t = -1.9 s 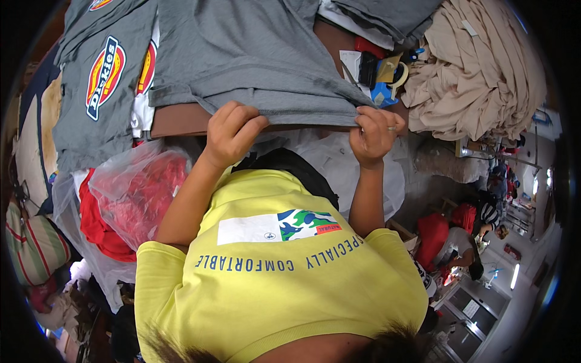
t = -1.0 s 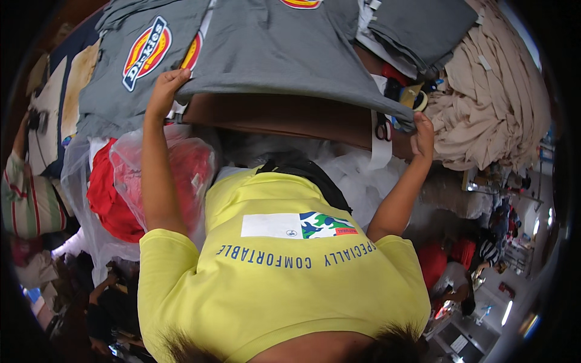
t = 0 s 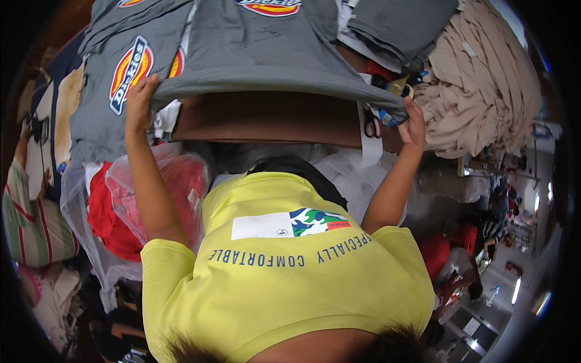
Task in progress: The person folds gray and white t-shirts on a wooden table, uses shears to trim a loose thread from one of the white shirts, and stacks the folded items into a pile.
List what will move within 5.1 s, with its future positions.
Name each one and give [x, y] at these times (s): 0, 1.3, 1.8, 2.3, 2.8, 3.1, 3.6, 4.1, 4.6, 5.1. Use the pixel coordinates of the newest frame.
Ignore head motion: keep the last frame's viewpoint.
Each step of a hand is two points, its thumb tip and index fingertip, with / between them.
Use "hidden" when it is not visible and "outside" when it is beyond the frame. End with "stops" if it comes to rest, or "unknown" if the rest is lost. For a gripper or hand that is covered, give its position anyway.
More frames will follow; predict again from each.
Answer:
gray Dickies tank top: [268, 50] [268, 62] [263, 96] [267, 90] [262, 115] [255, 119] [290, 153] [288, 159] [266, 112] [263, 112]
left hand: [154, 77]/[160, 79] [182, 108]/[181, 90] [191, 124]/[187, 113] [196, 90]/[189, 90] [213, 70]/[196, 67] [206, 87]/[198, 83] [211, 146]/[212, 139] [153, 171]/[167, 154] [205, 43]/[210, 49] [180, 85]/[176, 83]
right hand: [409, 98]/[398, 95] [342, 114]/[346, 115] [339, 133]/[343, 127] [335, 111]/[340, 98] [291, 66]/[291, 72] [314, 66]/[298, 71] [384, 158]/[374, 146] [403, 170]/[395, 156] [339, 53]/[330, 54] [350, 98]/[352, 103]

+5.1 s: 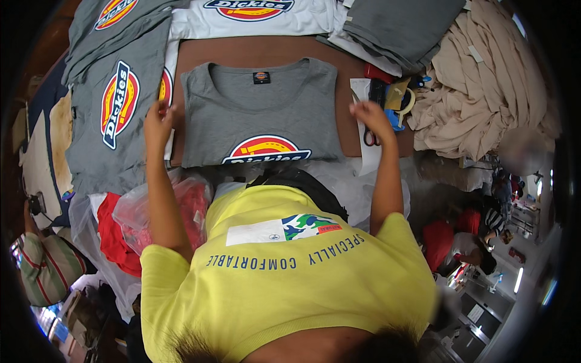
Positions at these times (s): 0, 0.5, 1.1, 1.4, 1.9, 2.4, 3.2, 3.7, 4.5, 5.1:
gray Dickies tank top: [261, 127] [263, 127] [273, 127] [276, 124] [276, 123] [272, 121] [265, 122] [267, 123] [265, 123] [294, 175]
left hand: [173, 106]/[169, 103] [228, 104]/[223, 85] [329, 73]/[316, 72] [315, 41]/[319, 54] [310, 41]/[306, 51] [316, 57]/[305, 55] [205, 51]/[197, 49] [221, 70]/[211, 52] [211, 52]/[206, 50] [175, 171]/[167, 167]
right hand: [351, 109]/[352, 113] [334, 161]/[339, 155] [334, 168]/[340, 157] [334, 170]/[340, 155] [339, 176]/[348, 174] [322, 130]/[326, 111] [317, 60]/[325, 46] [306, 72]/[315, 54] [318, 56]/[323, 52] [423, 173]/[425, 172]

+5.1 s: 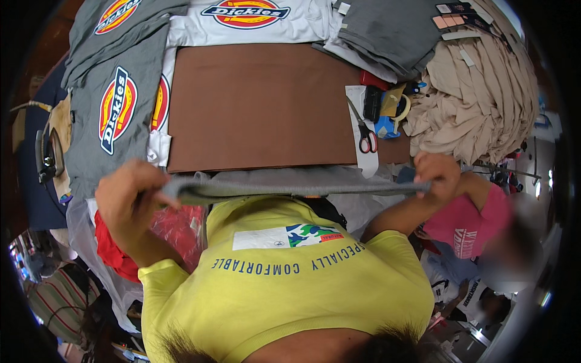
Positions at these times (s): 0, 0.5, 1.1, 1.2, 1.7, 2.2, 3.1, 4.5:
gray Dickies tank top: [286, 183] [270, 134] [273, 136] [274, 135] [268, 135] [268, 134] [265, 132] [285, 131]
left hand: [168, 182]/[161, 179] [211, 69]/[213, 61] [233, 89]/[220, 67] [240, 86]/[226, 64] [321, 171]/[331, 142] [318, 162]/[329, 140] [259, 65]/[259, 51] [328, 69]/[322, 62]
right hand: [417, 177]/[418, 176] [323, 76]/[330, 64] [312, 97]/[320, 79] [317, 89]/[324, 73] [321, 65]/[325, 63] [319, 67]/[325, 62] [329, 168]/[337, 157] [349, 187]/[344, 189]

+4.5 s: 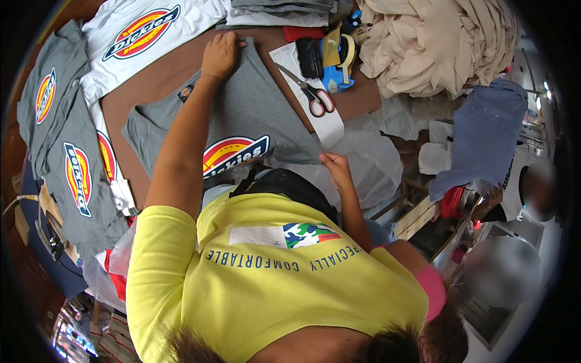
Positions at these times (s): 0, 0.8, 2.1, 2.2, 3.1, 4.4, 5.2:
gray Dickies tank top: [225, 127] [221, 124] [212, 129] [214, 128] [207, 129] [14, 207] [186, 114]
left hand: [245, 44]/[236, 39] [207, 50]/[198, 36] [128, 91]/[123, 94] [132, 93]/[127, 97] [126, 98]/[125, 102] [58, 271]/[46, 276] [177, 203]/[167, 198]
right hand: [320, 157]/[317, 159] [250, 58]/[250, 40] [239, 39]/[244, 35] [237, 41]/[243, 36] [242, 36]/[246, 31] [416, 43]/[413, 3] [296, 148]/[286, 136]

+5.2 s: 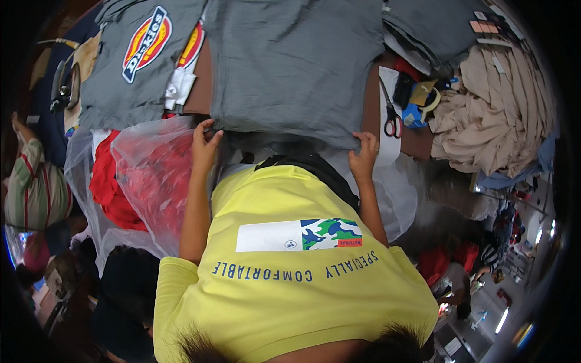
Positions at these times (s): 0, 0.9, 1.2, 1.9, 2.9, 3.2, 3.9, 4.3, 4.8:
gray Dickies tank top: [290, 64] [288, 72] [290, 73] [299, 124] [289, 40] [266, 47] outside outside outside
clear plastic bag: [141, 186] [141, 186] [141, 186] [141, 186] [141, 186] [141, 186] [141, 186] [141, 186] [126, 212]
left hand: [220, 133]/[213, 122] [208, 131]/[207, 130] [208, 133]/[198, 118] [145, 290]/[151, 279] [174, 68]/[173, 48] unknown
right hand: [354, 150]/[355, 135] [361, 147]/[362, 129] [368, 149]/[363, 135] [439, 252]/[426, 252] [426, 84]/[422, 61] [507, 77]/[498, 56] outside [346, 13]/[346, 5] [174, 184]/[170, 181]

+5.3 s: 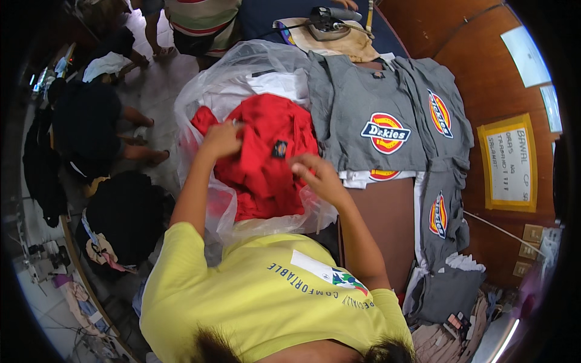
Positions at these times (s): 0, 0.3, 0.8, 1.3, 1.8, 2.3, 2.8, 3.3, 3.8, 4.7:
bunch of red shirts: [265, 154] [249, 152] [248, 141] [234, 151] [234, 151] [234, 151] [234, 151] [234, 151] [263, 190] [268, 192]
bunch of white shirts: [272, 86] [272, 86] [263, 97] [247, 114] [247, 115] [249, 131] [245, 121] [235, 111] [242, 104] [445, 113]
left hand: [245, 138]/[243, 123] [238, 152]/[238, 142] [225, 96]/[217, 98] [240, 148]/[238, 132] [247, 148]/[242, 134] [230, 110]/[220, 86] [229, 116]/[230, 106] [254, 172]/[249, 164] [274, 171]/[268, 147] [262, 163]/[263, 171]
right hand: [292, 171]/[290, 162] [246, 131]/[256, 116] [251, 161]/[255, 145] [276, 128]/[254, 91] [253, 135]/[224, 106] [260, 148]/[252, 137] [261, 139]/[252, 127] [242, 115]/[242, 100] [254, 98]/[255, 79] unknown

